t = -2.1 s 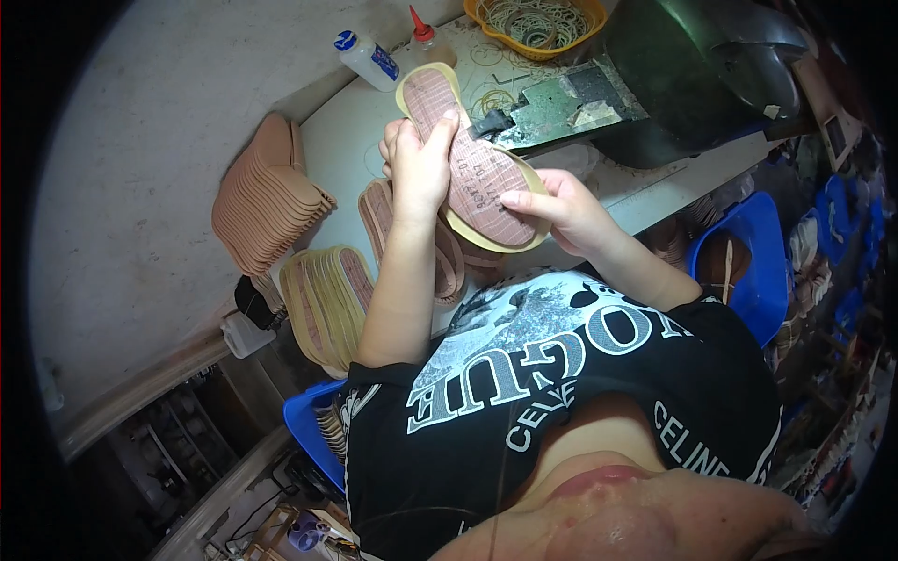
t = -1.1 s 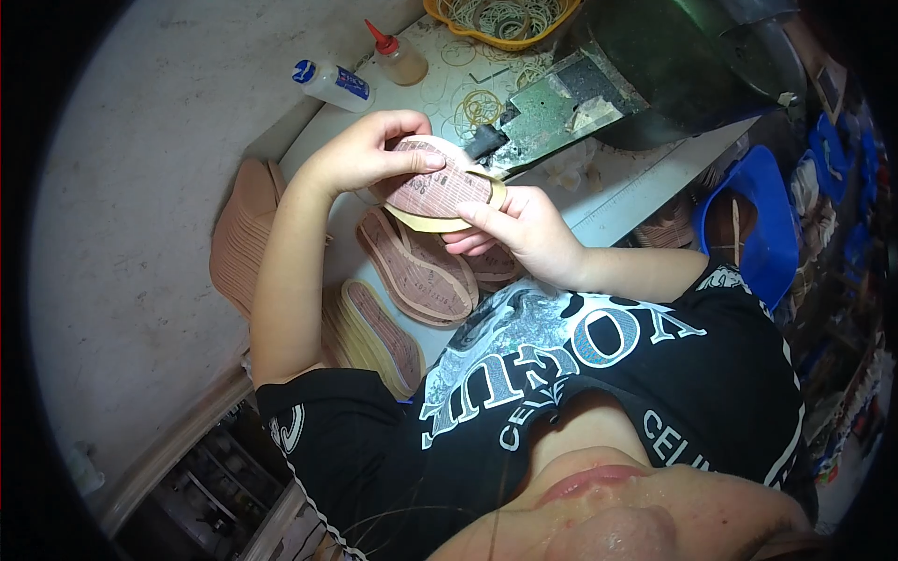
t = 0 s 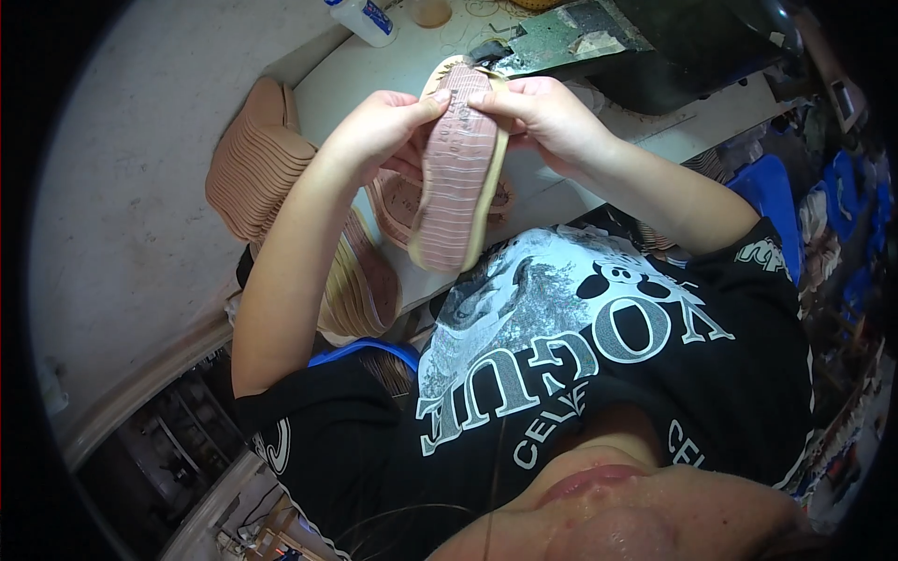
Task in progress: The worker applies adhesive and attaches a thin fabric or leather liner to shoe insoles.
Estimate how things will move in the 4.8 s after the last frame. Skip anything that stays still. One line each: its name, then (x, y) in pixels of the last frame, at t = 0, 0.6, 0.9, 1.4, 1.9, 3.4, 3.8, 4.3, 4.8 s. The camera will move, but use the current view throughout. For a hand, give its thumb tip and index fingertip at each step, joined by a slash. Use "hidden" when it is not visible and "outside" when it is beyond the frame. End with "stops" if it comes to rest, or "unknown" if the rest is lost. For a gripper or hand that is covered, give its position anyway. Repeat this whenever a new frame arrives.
pink insole with beige liner edge: (459, 165) (487, 143) (480, 132) (450, 90) (438, 92) (500, 144) (463, 114) (430, 167) (455, 157)
left hand: (449, 97)/(443, 130) (453, 105)/(438, 129) (444, 94)/(430, 125) (425, 54)/(394, 29) (457, 96)/(423, 77) (454, 78)/(439, 120) (414, 51)/(406, 85) (405, 116)/(425, 112) (431, 117)/(445, 112)
right hand: (475, 102)/(463, 113) (485, 127)/(477, 135) (527, 214)/(531, 233) (483, 130)/(475, 157) (488, 108)/(474, 146) (537, 152)/(528, 166) (495, 108)/(479, 120) (457, 159)/(463, 135) (475, 129)/(488, 135)

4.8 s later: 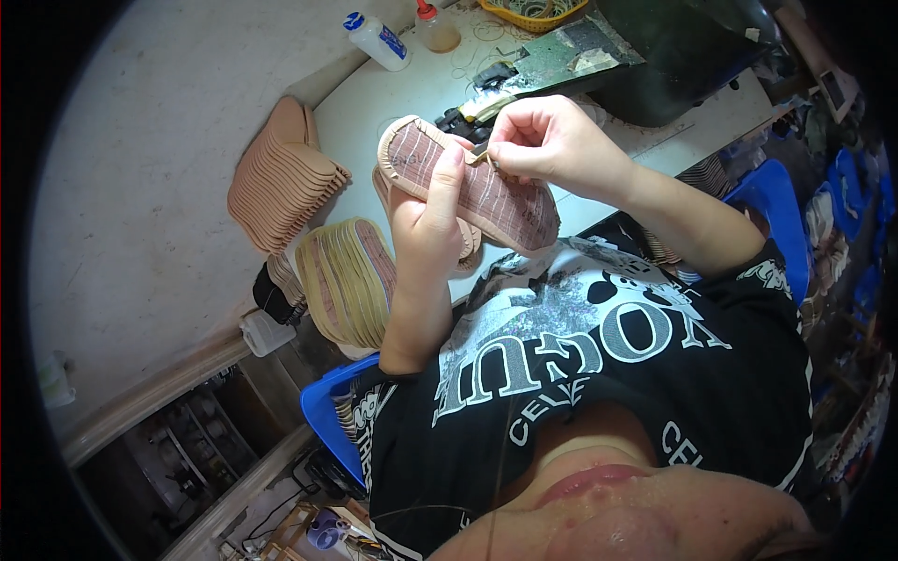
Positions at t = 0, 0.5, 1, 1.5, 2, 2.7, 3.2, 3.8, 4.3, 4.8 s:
pink insole with beige liner edge: (473, 189) (475, 191) (464, 210) (473, 210) (477, 196) (487, 204) (477, 208) (479, 188) (482, 197) (491, 171)
left hand: (449, 150)/(463, 145) (449, 155)/(468, 153) (435, 180)/(451, 166) (447, 179)/(453, 164) (448, 157)/(440, 141) (459, 154)/(465, 149) (442, 155)/(457, 149) (491, 167)/(467, 143) (465, 146)/(433, 121) (447, 104)/(433, 104)
right hand: (492, 161)/(505, 167) (501, 176)/(510, 172) (492, 197)/(498, 189) (511, 188)/(514, 182) (502, 164)/(504, 162) (507, 178)/(518, 173) (505, 184)/(519, 181) (512, 198)/(516, 193) (550, 252)/(547, 248) (520, 193)/(504, 193)

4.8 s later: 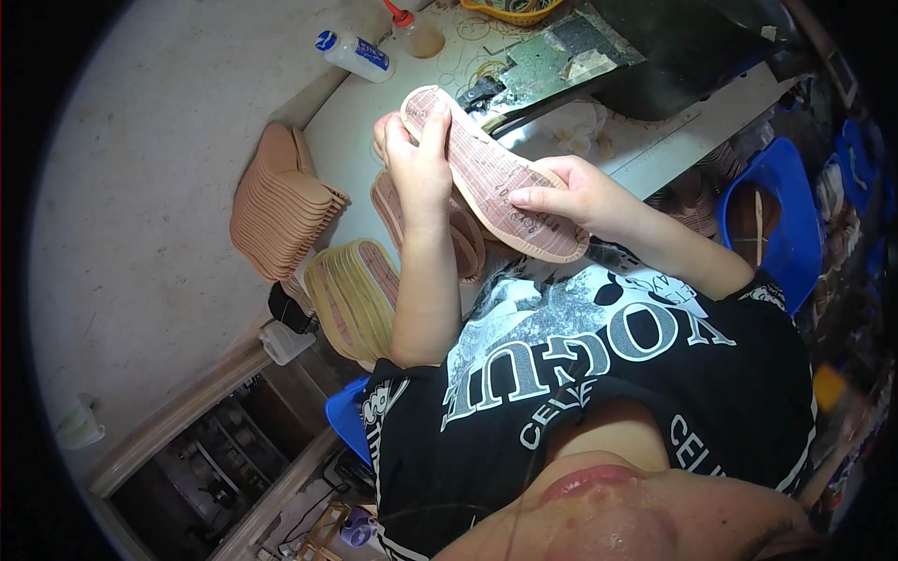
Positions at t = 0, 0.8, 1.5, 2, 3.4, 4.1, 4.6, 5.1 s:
pink insole with beige liner edge: (487, 177) (478, 154) (437, 194) (455, 212) (456, 180) (457, 170) (487, 143) (428, 157)
left hand: (436, 111)/(423, 111) (423, 82)/(418, 86) (373, 132)/(412, 110) (455, 185)/(462, 158) (459, 162)/(474, 156) (418, 135)/(429, 124) (446, 93)/(440, 99) (368, 107)/(386, 89)
right hand: (516, 200)/(501, 199) (503, 166)/(487, 169) (484, 243)/(478, 232) (523, 229)/(523, 204) (518, 171)/(522, 159) (535, 189)/(519, 174) (534, 178)/(520, 187) (480, 201)/(471, 205)

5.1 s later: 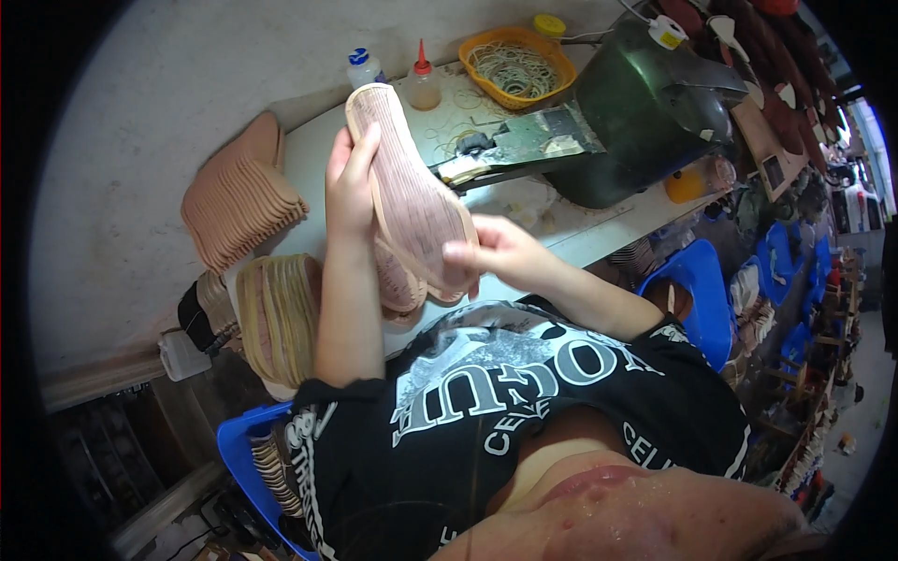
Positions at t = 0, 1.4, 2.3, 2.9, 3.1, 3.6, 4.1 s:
pink insole with beige liner edge: (411, 194) (409, 277) (378, 280) (380, 299) (373, 314) (390, 322) (445, 338)
left hand: (372, 128)/(390, 119) (487, 312)/(466, 251) (460, 307)/(449, 266) (462, 329)/(460, 285) (465, 336)/(445, 294) (475, 339)/(452, 283) (462, 363)/(439, 253)
right hand: (453, 244)/(437, 249) (513, 261)/(495, 241) (488, 276)/(449, 217) (477, 296)/(426, 252) (477, 305)/(419, 263) (471, 290)/(416, 238) (490, 306)/(463, 281)

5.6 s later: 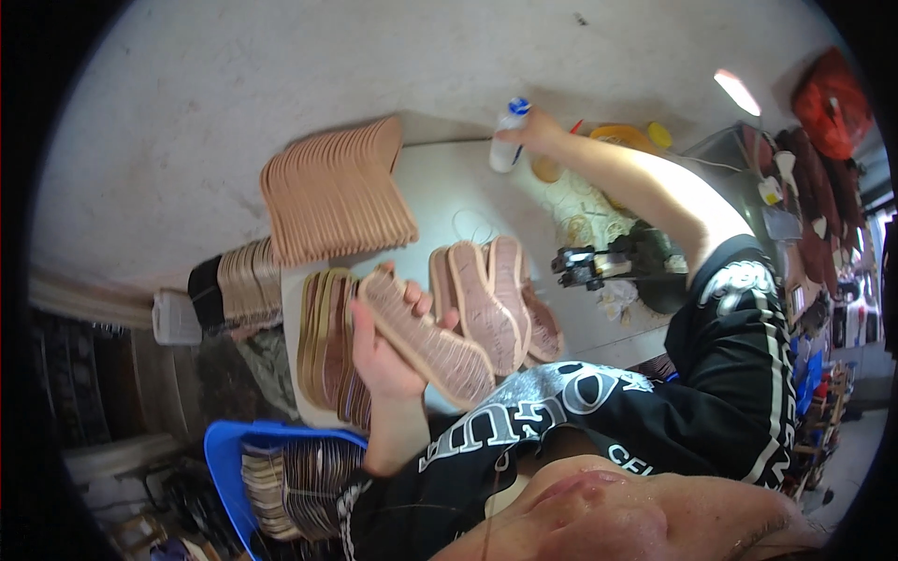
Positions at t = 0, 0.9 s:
pink insole with beige liner edge: (425, 341) (552, 364)
white glue bottle with blue cap: (508, 136) (565, 252)
left hand: (348, 305)/(390, 269) (482, 308)/(536, 295)
right hand: (495, 139)/(519, 115) (592, 278)/(559, 231)

